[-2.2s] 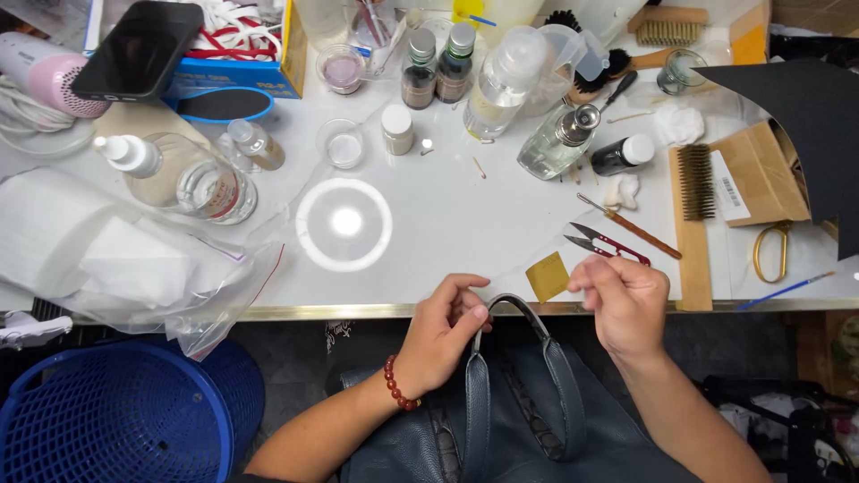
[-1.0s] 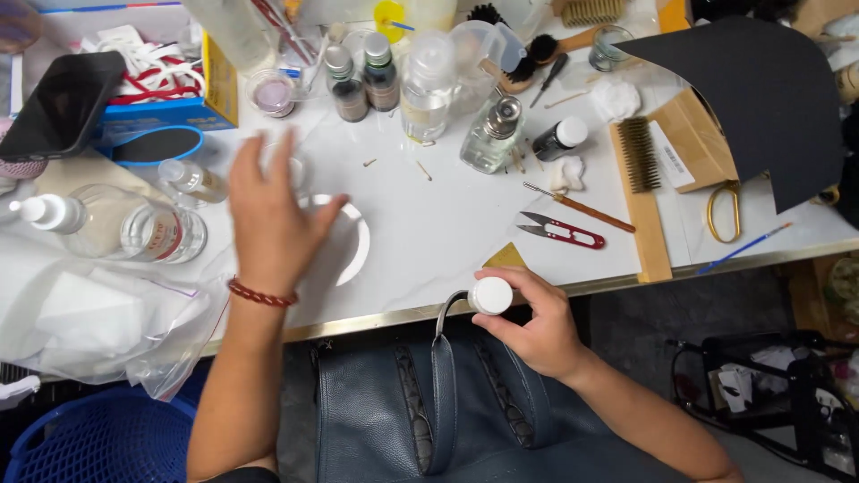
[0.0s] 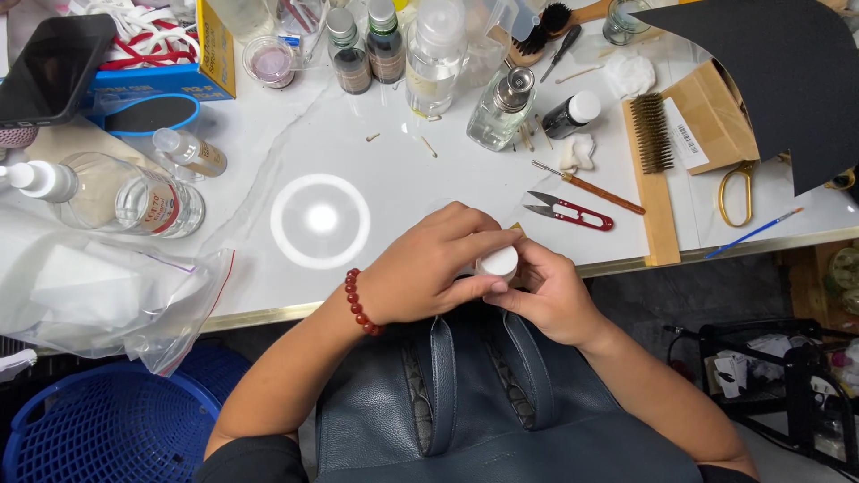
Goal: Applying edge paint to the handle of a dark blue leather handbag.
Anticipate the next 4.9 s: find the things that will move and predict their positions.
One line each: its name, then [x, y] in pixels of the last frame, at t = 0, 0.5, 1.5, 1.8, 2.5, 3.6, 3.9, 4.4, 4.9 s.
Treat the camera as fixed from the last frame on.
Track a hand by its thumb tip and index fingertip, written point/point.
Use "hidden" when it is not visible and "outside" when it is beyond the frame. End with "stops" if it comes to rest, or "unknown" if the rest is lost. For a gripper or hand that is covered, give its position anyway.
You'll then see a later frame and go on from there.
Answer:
small white paint bottle: [493, 272] [496, 274] [517, 274] [515, 275] [509, 277] [505, 240] [503, 228] [503, 224] [493, 228]
white bottle cap: [498, 260] [496, 264] [512, 259] [504, 257] [497, 257] [387, 214] [377, 217] stops
small clear plastic cup: [439, 219] [444, 218] [444, 218] [444, 218] [444, 218] [444, 218] [444, 218] [450, 235] [441, 239]
left hand: [498, 290]/[515, 236] [495, 294]/[507, 244] [511, 282]/[511, 246] [527, 265]/[488, 253] [519, 272]/[465, 257] [392, 227]/[380, 198] [384, 237]/[364, 185] [458, 263]/[458, 190] [458, 262]/[444, 193]
right hand: [491, 293]/[487, 248] [494, 275]/[498, 231] [488, 283]/[485, 245] [480, 278]/[490, 258] [479, 276]/[495, 257] [475, 260]/[488, 225] [477, 249]/[492, 202] [483, 237]/[490, 203] [490, 236]/[482, 205]

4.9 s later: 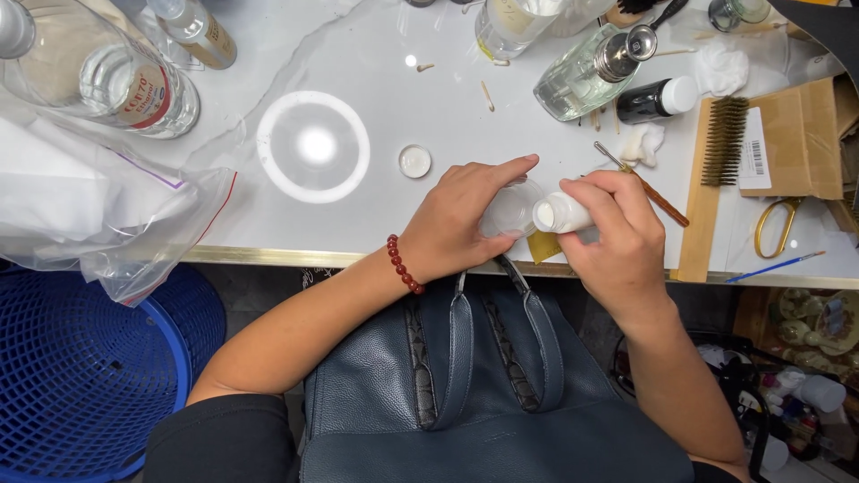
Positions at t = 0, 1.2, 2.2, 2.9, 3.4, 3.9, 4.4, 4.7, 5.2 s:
right hand: [556, 219]/[566, 184] [560, 211]/[562, 183] [547, 219]/[575, 172] [553, 230]/[582, 185] [553, 227]/[582, 181] [555, 232]/[573, 185] [586, 219]/[568, 195] [591, 210]/[564, 206] [578, 225]/[568, 194]

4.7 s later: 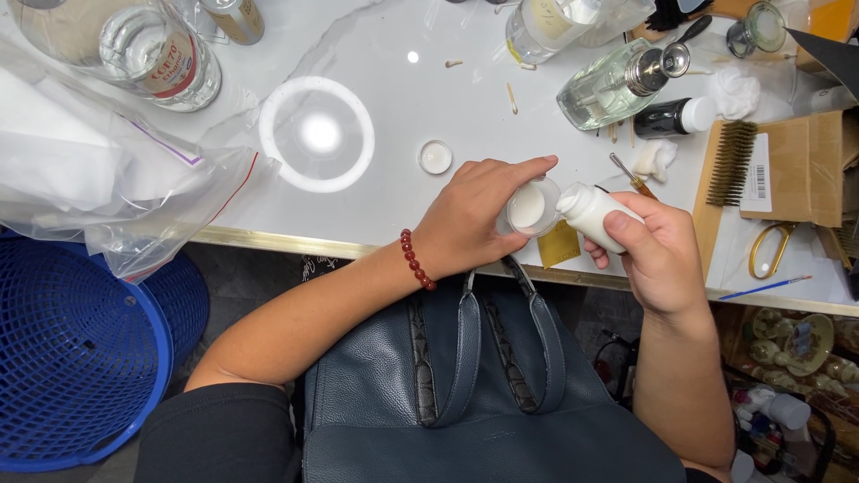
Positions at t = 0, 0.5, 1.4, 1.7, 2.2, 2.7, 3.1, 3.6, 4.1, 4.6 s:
small white paint bottle: [600, 216] [594, 214] [591, 217] [594, 216] [594, 211] [588, 211] [591, 206] [587, 207] [583, 215] [583, 228]
small clear plastic cup: [530, 205] [530, 206] [526, 205] [525, 204] [521, 200] [521, 188] [543, 194] [555, 195] [561, 199] [561, 203]
left hand: [531, 232]/[554, 159] [529, 235]/[552, 160] [527, 233]/[548, 157] [527, 230]/[547, 155] [526, 228]/[537, 149] [521, 219]/[531, 134] [531, 225]/[541, 143] [544, 224]/[538, 153] [554, 220]/[534, 169] [547, 229]/[528, 165]
right hand: [612, 215]/[583, 210] [599, 229]/[589, 198] [572, 235]/[605, 195] [572, 233]/[601, 191] [576, 233]/[593, 188] [573, 234]/[595, 188] [577, 227]/[598, 181] [565, 221]/[600, 184] [561, 226]/[602, 191] [574, 256]/[586, 199]

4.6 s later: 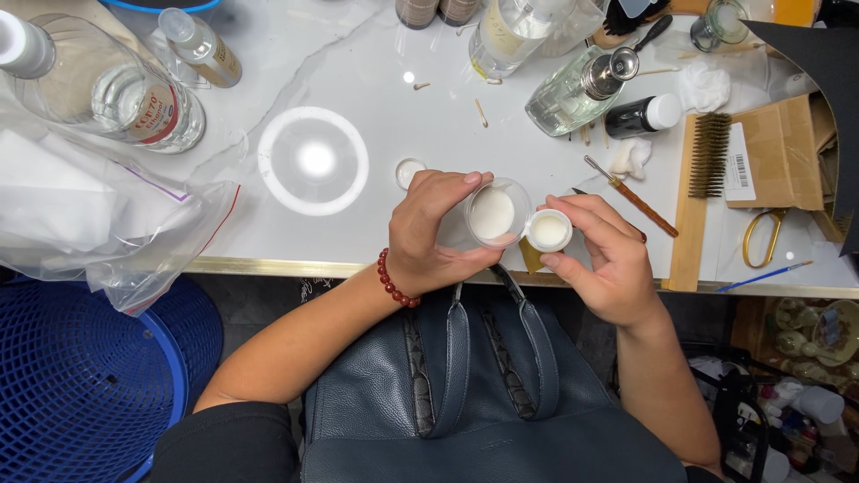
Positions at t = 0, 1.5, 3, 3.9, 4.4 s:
small white paint bottle: [549, 231] [572, 224] [541, 278] [536, 318] [541, 331]
white bottle cap: [409, 172] [409, 172] [539, 247] [541, 289] [551, 305]
small clear plastic cup: [494, 212] [496, 193] stops
left hand: [511, 235]/[476, 177] [440, 224]/[440, 141] [578, 316]/[557, 304] [573, 356]/[590, 329] [568, 373]/[594, 351]
right hand: [544, 258]/[548, 202] [563, 251]/[577, 205] [532, 300]/[556, 258] [538, 340]/[537, 290] [551, 355]/[547, 285]

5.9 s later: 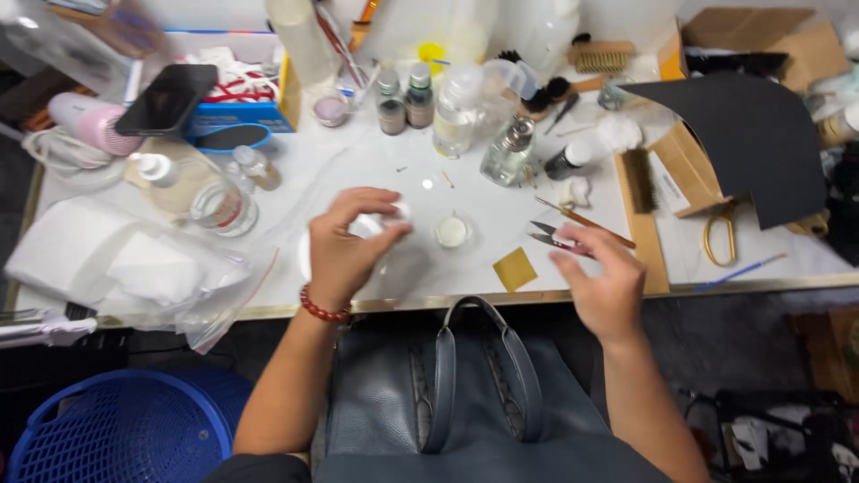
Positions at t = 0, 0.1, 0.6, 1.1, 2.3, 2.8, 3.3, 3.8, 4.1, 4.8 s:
small white paint bottle: [380, 223] [336, 216] [335, 207] [344, 202] stops
white bottle cap: [389, 215] [334, 209] [335, 193] stops
wooden-handled edge paint applicator: [588, 224] [588, 224] [568, 213] [534, 237] [499, 260] [507, 258] [510, 261] [509, 265] stops
left hand: [407, 229]/[394, 211] [373, 212]/[359, 197] [354, 203]/[344, 186] [460, 260]/[450, 190] [463, 264]/[427, 195] [464, 264]/[425, 195] [457, 262]/[423, 195] [459, 263]/[423, 196] [460, 263]/[421, 197] [458, 260]/[427, 202]
right hand: [553, 253]/[566, 229] [586, 233]/[598, 215] [578, 224]/[576, 208] [539, 256]/[544, 236] [512, 278]/[510, 264] [522, 271]/[514, 262] stops

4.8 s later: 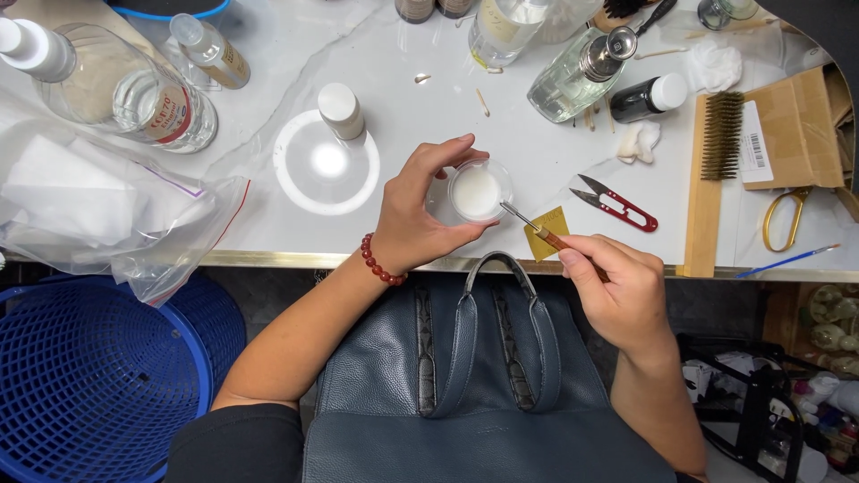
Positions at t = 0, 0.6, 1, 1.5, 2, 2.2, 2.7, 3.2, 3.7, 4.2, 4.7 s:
wooden-handled edge paint applicator: [550, 237] [557, 238] [556, 239] [554, 239] [552, 241] [561, 228] [554, 237] [558, 236] [565, 231] [571, 227] [570, 223]
left hand: [492, 220]/[468, 138] [490, 217]/[472, 141] [490, 215]/[473, 138] [492, 217]/[475, 141] [489, 216]/[472, 139] [490, 218]/[475, 144] [491, 219]/[473, 142] [491, 215]/[476, 141] [490, 219]/[482, 148] [490, 219]/[484, 148] [492, 219]/[494, 160]
right hand: [566, 248]/[562, 235] [560, 253]/[571, 230] [566, 249]/[566, 232] [567, 248]/[564, 231] [562, 251]/[561, 233] [566, 238]/[569, 220] [563, 245]/[561, 229] [567, 247]/[567, 229] [579, 249]/[584, 220] [596, 242]/[603, 234] [597, 227]/[604, 221]

